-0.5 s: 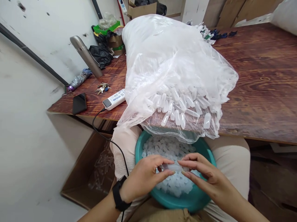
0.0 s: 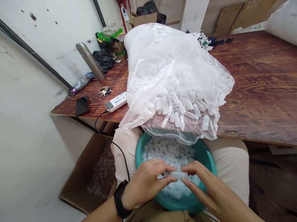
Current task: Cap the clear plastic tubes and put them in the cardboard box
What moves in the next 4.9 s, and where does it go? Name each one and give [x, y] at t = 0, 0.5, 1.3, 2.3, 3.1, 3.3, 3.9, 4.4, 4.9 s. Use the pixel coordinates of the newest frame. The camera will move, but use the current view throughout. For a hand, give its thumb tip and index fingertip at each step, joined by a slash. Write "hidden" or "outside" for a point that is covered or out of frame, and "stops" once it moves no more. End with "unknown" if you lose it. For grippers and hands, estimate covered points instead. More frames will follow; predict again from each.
clear plastic tube: [175, 175] [172, 173] [148, 153] [159, 163] hidden hidden [166, 165] [164, 180] [164, 180]
clear plastic tube: hidden hidden hidden hidden hidden hidden [175, 164] [175, 179] [176, 181]
handful of clear plastic tubes: [182, 109] [182, 109] [181, 108] [158, 126] hidden hidden hidden hidden hidden
left hand: [177, 182]/[178, 173] [176, 179]/[176, 172] [158, 152]/[163, 149] [156, 163]/[167, 160] [162, 164]/[170, 164] [158, 162]/[166, 158] [177, 169]/[176, 170] [177, 185]/[180, 174] [177, 188]/[181, 179]
right hand: [185, 177]/[180, 173] [181, 175]/[183, 182] [175, 94]/[177, 87] [167, 136]/[162, 132] [175, 172]/[174, 171] [177, 177]/[173, 171] [186, 165]/[181, 159] [185, 183]/[179, 177] [183, 187]/[180, 183]

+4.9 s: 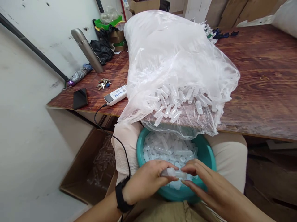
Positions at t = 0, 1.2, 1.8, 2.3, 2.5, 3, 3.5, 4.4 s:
clear plastic tube: [165, 173] hidden [156, 152] [151, 155] [153, 159] [152, 162] [155, 163] [156, 161]
clear plastic tube: [177, 174] hidden [161, 148] [152, 149] [153, 151] [152, 153] [155, 155] [157, 155]
clear plastic tube: hidden hidden [167, 157] [168, 153] [171, 157] [168, 157] [171, 160] [174, 163]
left hand: [179, 181]/[182, 172] [161, 153]/[163, 151] [172, 153]/[172, 149] [168, 151]/[163, 148] [170, 154]/[165, 150] [169, 155]/[164, 151] [174, 158]/[169, 155] [173, 159]/[169, 157]
right hand: [185, 179]/[181, 176] [177, 176]/[169, 175] [175, 162]/[171, 163] [178, 162]/[175, 154] [181, 165]/[180, 155] [181, 162]/[180, 161] [184, 163]/[179, 180] [181, 171]/[177, 184]

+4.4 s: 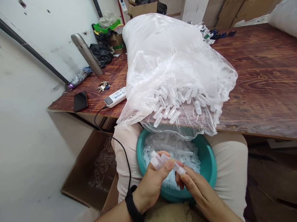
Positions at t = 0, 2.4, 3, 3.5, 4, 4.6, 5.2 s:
clear plastic tube: [156, 157] [152, 154] [154, 152] [150, 156] hidden hidden hidden
clear plastic tube: [173, 164] [164, 160] [168, 158] [164, 164] hidden hidden hidden
left hand: [172, 160]/[169, 159] [171, 162]/[162, 154] [173, 158]/[165, 153] [170, 165]/[162, 159] [94, 153]/[84, 152] [161, 155]/[160, 156] [170, 170]/[172, 161]

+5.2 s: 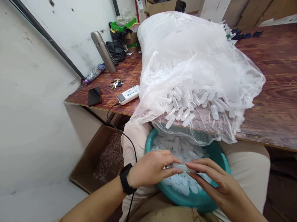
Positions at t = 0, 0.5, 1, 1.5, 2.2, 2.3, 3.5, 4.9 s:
bunch of clear plastic tubes: [181, 167] [181, 173] [182, 174] [184, 160] [177, 147] [172, 145] [183, 180] [176, 147]
left hand: [183, 173]/[184, 164] [185, 180]/[183, 170] [186, 181]/[183, 172] [178, 163]/[179, 158] [179, 151]/[178, 147] [177, 151]/[176, 144] [186, 186]/[186, 177] [184, 153]/[179, 150]
right hand: [191, 174]/[184, 166] [191, 178]/[188, 174] [193, 173]/[182, 168] [192, 163]/[189, 161] [190, 178]/[180, 175] [188, 177]/[180, 177] [195, 183]/[190, 183] [184, 188]/[177, 185]

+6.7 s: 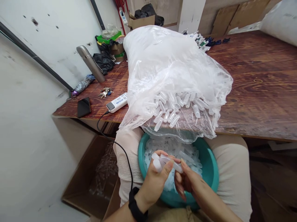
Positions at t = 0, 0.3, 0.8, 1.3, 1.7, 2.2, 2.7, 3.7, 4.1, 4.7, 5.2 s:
bunch of clear plastic tubes: [160, 162] [159, 160] [161, 155] [163, 151] [153, 153] [156, 162] [157, 160] [183, 157] [192, 156] [169, 155] [169, 176]
clear plastic tube: hidden hidden hidden hidden [163, 154] [171, 162] [171, 162] hidden hidden hidden hidden
clear plastic tube: hidden hidden hidden hidden hidden hidden hidden hidden hidden [178, 154] [179, 172]
left hand: [171, 159]/[166, 157] [171, 158]/[165, 156] [158, 144]/[163, 142] [175, 155]/[173, 157] [165, 150]/[159, 147] [170, 159]/[161, 155] [170, 158]/[162, 155] unknown
right hand: [181, 161]/[171, 180] [180, 160]/[179, 179] [174, 186]/[166, 177] [172, 176]/[164, 174] [178, 165]/[176, 159] [183, 160]/[177, 156] [177, 165]/[174, 175] [181, 184]/[179, 171] [175, 183]/[169, 182] [189, 165]/[185, 160] [186, 177]/[178, 168]

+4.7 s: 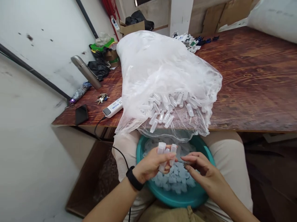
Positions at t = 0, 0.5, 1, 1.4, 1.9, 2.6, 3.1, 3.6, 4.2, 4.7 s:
bunch of clear plastic tubes: [164, 155] [165, 177] [167, 182] [168, 183] [162, 178] [168, 182] [170, 186] [170, 188] [113, 174] [84, 167]
clear plastic tube: [173, 154] [174, 172] [176, 175] [176, 173] [176, 171] [176, 173] [178, 175] hidden hidden hidden
left hand: [178, 154]/[177, 152] [168, 175]/[174, 169] [165, 174]/[173, 169] [163, 171]/[172, 169] [163, 175]/[170, 167] [166, 174]/[173, 169] [164, 173]/[175, 170] [166, 174]/[173, 170] [163, 186]/[170, 182] [89, 165]/[87, 161]
right hand: [184, 164]/[181, 159] [181, 176]/[173, 167] [178, 177]/[177, 173] [179, 180]/[176, 171] [182, 177]/[175, 165] [179, 174]/[175, 168] [180, 179]/[179, 178] [178, 174]/[181, 188] outside/[121, 183] [180, 190]/[171, 180]

